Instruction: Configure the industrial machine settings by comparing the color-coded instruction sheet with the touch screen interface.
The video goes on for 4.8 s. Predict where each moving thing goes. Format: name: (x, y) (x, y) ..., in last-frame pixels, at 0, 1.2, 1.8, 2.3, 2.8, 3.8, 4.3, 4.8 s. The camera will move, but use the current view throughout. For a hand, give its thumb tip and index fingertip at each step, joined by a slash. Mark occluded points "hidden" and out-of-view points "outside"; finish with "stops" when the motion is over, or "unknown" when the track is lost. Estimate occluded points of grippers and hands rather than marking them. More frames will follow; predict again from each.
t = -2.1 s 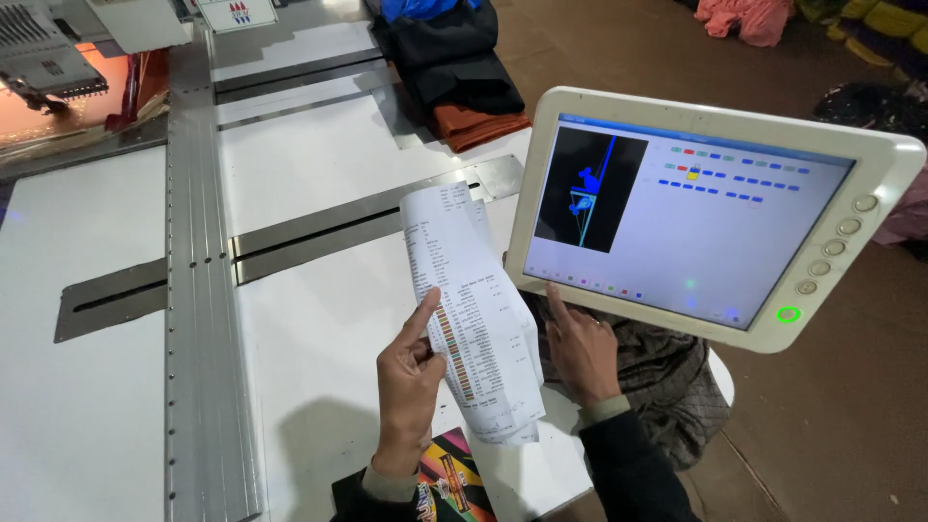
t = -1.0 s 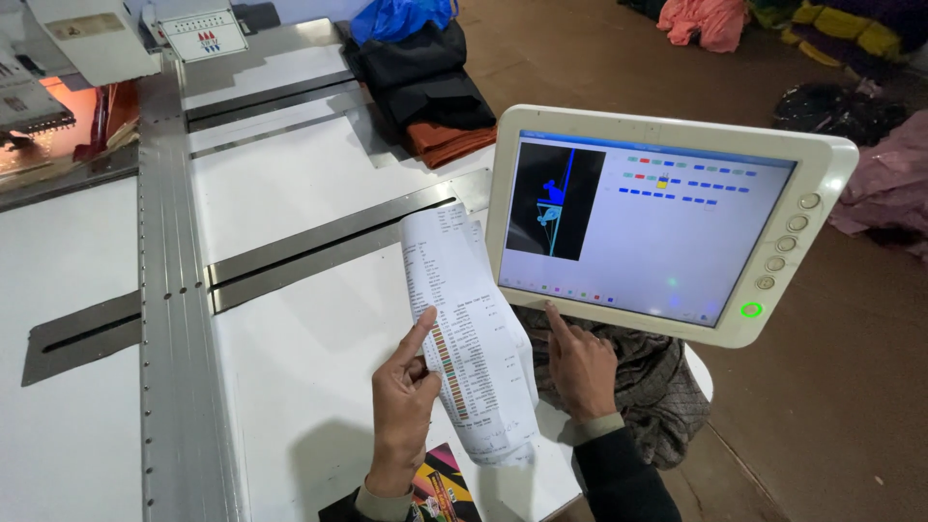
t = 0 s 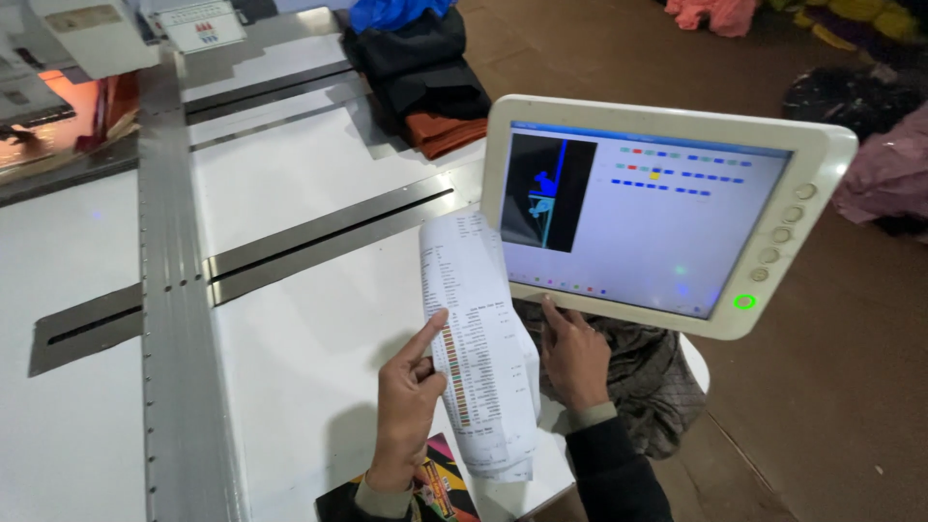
color-coded paper instruction sheet: (478, 344) (508, 314) (500, 319) (500, 324) (501, 326) (470, 315) (461, 318) (458, 326)
left hand: (450, 372)/(443, 314) (478, 358)/(467, 289) (471, 356)/(459, 292) (467, 357)/(458, 293) (469, 357)/(462, 293) (442, 350)/(429, 289) (434, 353)/(419, 292) (431, 359)/(417, 301)
right hand: (546, 329)/(545, 297) (570, 332)/(570, 306) (556, 329)/(568, 335) (570, 328)/(568, 294) (605, 335)/(608, 301) (608, 333)/(616, 301) (575, 334)/(578, 304) (511, 320)/(517, 279)

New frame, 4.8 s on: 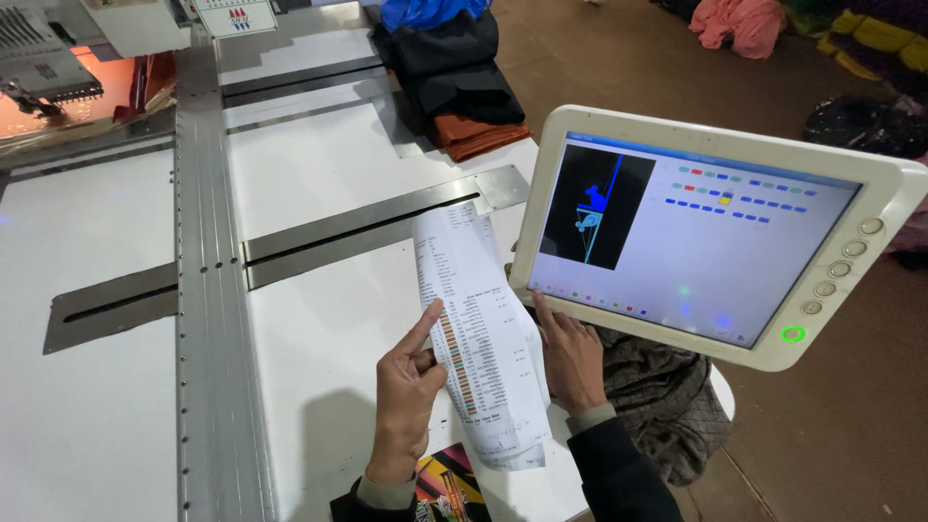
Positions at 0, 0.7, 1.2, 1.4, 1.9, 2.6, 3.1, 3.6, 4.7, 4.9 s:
color-coded paper instruction sheet: (480, 334) (493, 333) (506, 336) (508, 338) (509, 339) (514, 339) (523, 332) (520, 325) (518, 328) (534, 336)
left hand: (450, 366)/(439, 305) (464, 364)/(453, 303) (475, 365)/(467, 301) (474, 366)/(469, 302) (476, 368)/(472, 305) (482, 365)/(474, 304) (493, 359)/(488, 300) (494, 362)/(482, 297) (488, 365)/(477, 299) (501, 371)/(493, 303)
right hand: (527, 330)/(537, 289) (569, 338)/(567, 305) (623, 343)/(626, 318) (636, 342)/(637, 316) (635, 339)/(636, 311) (625, 347)/(629, 321) (625, 347)/(629, 317) (623, 345)/(629, 317) (602, 347)/(615, 318) (622, 330)/(577, 318)

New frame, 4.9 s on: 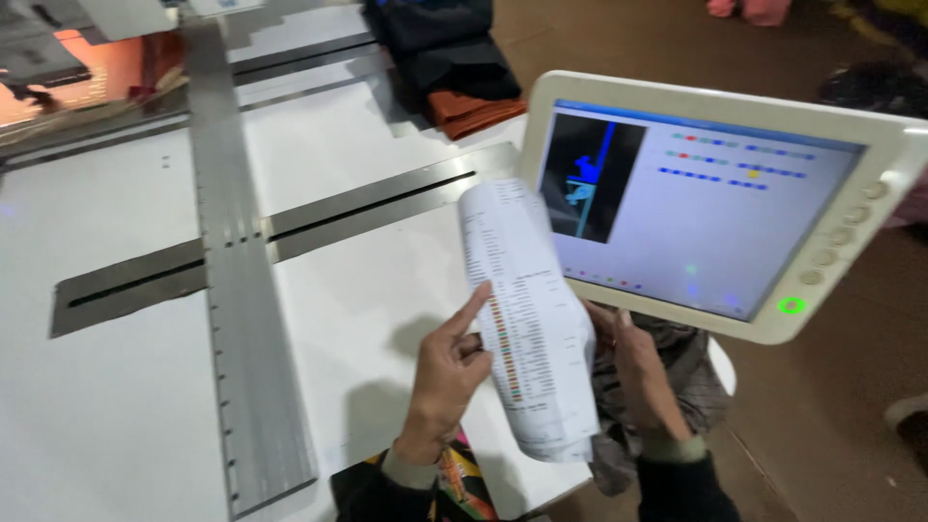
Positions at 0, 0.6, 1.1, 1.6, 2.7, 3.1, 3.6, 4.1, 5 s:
color-coded paper instruction sheet: (528, 318) (533, 308) (530, 312) (527, 314) (508, 314) (508, 315) (513, 324) (511, 327) (523, 307)
left hand: (494, 354)/(486, 284) (498, 356)/(500, 295) (496, 354)/(493, 293) (494, 353)/(492, 293) (477, 352)/(470, 298) (476, 356)/(471, 300) (482, 362)/(475, 305) (474, 365)/(475, 308) (486, 348)/(484, 287)
right hand: (619, 309)/(574, 298) (564, 324)/(562, 293) (561, 325)/(556, 296) (596, 322)/(591, 301) (617, 341)/(631, 303) (616, 338)/(629, 305) (676, 247)/(716, 204) (688, 225)/(733, 177) (625, 331)/(628, 311)

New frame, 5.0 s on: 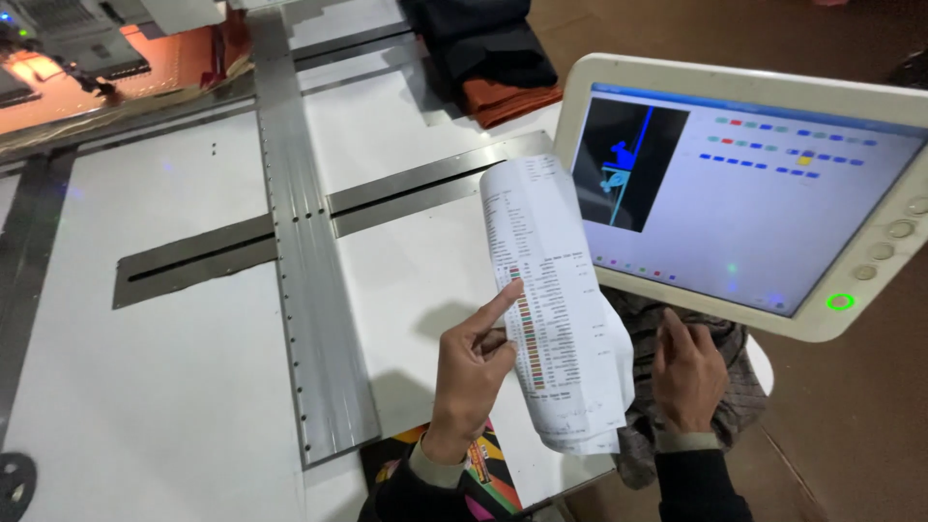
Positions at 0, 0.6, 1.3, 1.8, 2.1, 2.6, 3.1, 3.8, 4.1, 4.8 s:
color-coded paper instruction sheet: (555, 303) (547, 295) (550, 298) (549, 287) (532, 290) (531, 297) (532, 298) (521, 293) (509, 295) (502, 301)
left hand: (516, 344)/(516, 281) (510, 340)/(508, 277) (510, 346)/(512, 283) (507, 338)/(506, 278) (495, 338)/(489, 279) (494, 341)/(490, 282) (494, 340)/(491, 282) (485, 339)/(478, 281) (475, 339)/(468, 284) (468, 341)/(461, 289)
right hand: (663, 333)/(667, 311) (676, 340)/(684, 309) (654, 340)/(677, 297) (681, 349)/(693, 303) (689, 353)/(708, 313) (713, 337)/(737, 302) (710, 337)/(734, 302) (669, 340)/(679, 305) (617, 319)/(623, 287) (602, 304)/(609, 272)

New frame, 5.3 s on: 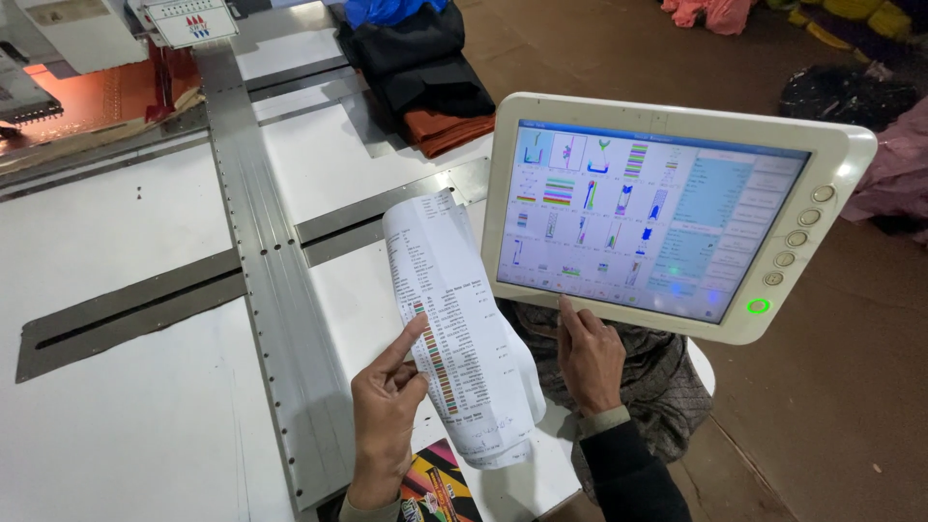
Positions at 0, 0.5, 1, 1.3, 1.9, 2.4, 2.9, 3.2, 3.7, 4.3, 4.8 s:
color-coded paper instruction sheet: (461, 328) (461, 327) (462, 330) (461, 330) (456, 336) (442, 344) (439, 342) (455, 343) (459, 343) (459, 349) (480, 351)
left hand: (432, 373)/(419, 319) (433, 372)/(420, 319) (430, 374)/(420, 320) (430, 374)/(420, 320) (426, 383)/(415, 326) (414, 389)/(404, 334) (410, 381)/(402, 327) (425, 381)/(417, 330) (427, 381)/(421, 327) (425, 386)/(418, 333) (443, 386)/(443, 330)
right hand: (561, 322)/(563, 298) (571, 320)/(574, 293) (570, 320)/(572, 294) (569, 332)/(573, 308) (556, 332)/(564, 301) (513, 320)/(507, 277) (529, 330)/(526, 295) (544, 333)/(545, 303) (541, 334)/(541, 299) (537, 332)/(536, 299) (535, 335)/(530, 299)

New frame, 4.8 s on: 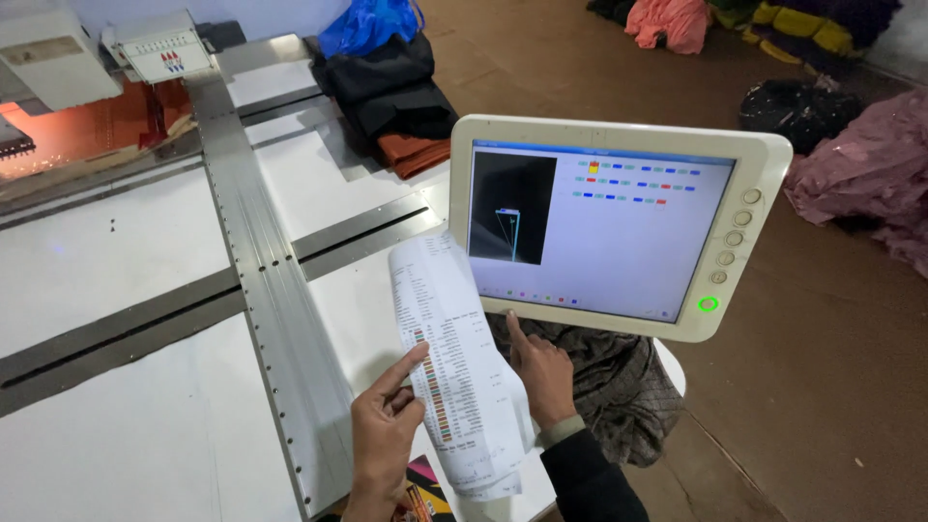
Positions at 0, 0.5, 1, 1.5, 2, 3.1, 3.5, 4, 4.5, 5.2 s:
color-coded paper instruction sheet: (460, 364) (459, 355) (459, 352) (468, 351) (466, 347) (428, 349) (443, 352) (438, 351) (412, 359) (413, 360)
left hand: (425, 401)/(423, 346) (425, 393)/(425, 343) (427, 391)/(422, 337) (441, 381)/(427, 334) (441, 384)/(431, 338) (409, 388)/(391, 347) (422, 388)/(405, 345) (416, 386)/(400, 347) (389, 392)/(373, 352) (389, 390)/(373, 352)
right hand: (517, 348)/(511, 312) (517, 350)/(510, 314) (511, 351)/(511, 311) (513, 356)/(516, 316) (516, 360)/(515, 315) (546, 336)/(552, 313) (555, 337)/(562, 303) (552, 342)/(558, 317) (484, 340)/(478, 309) (494, 344)/(493, 312)

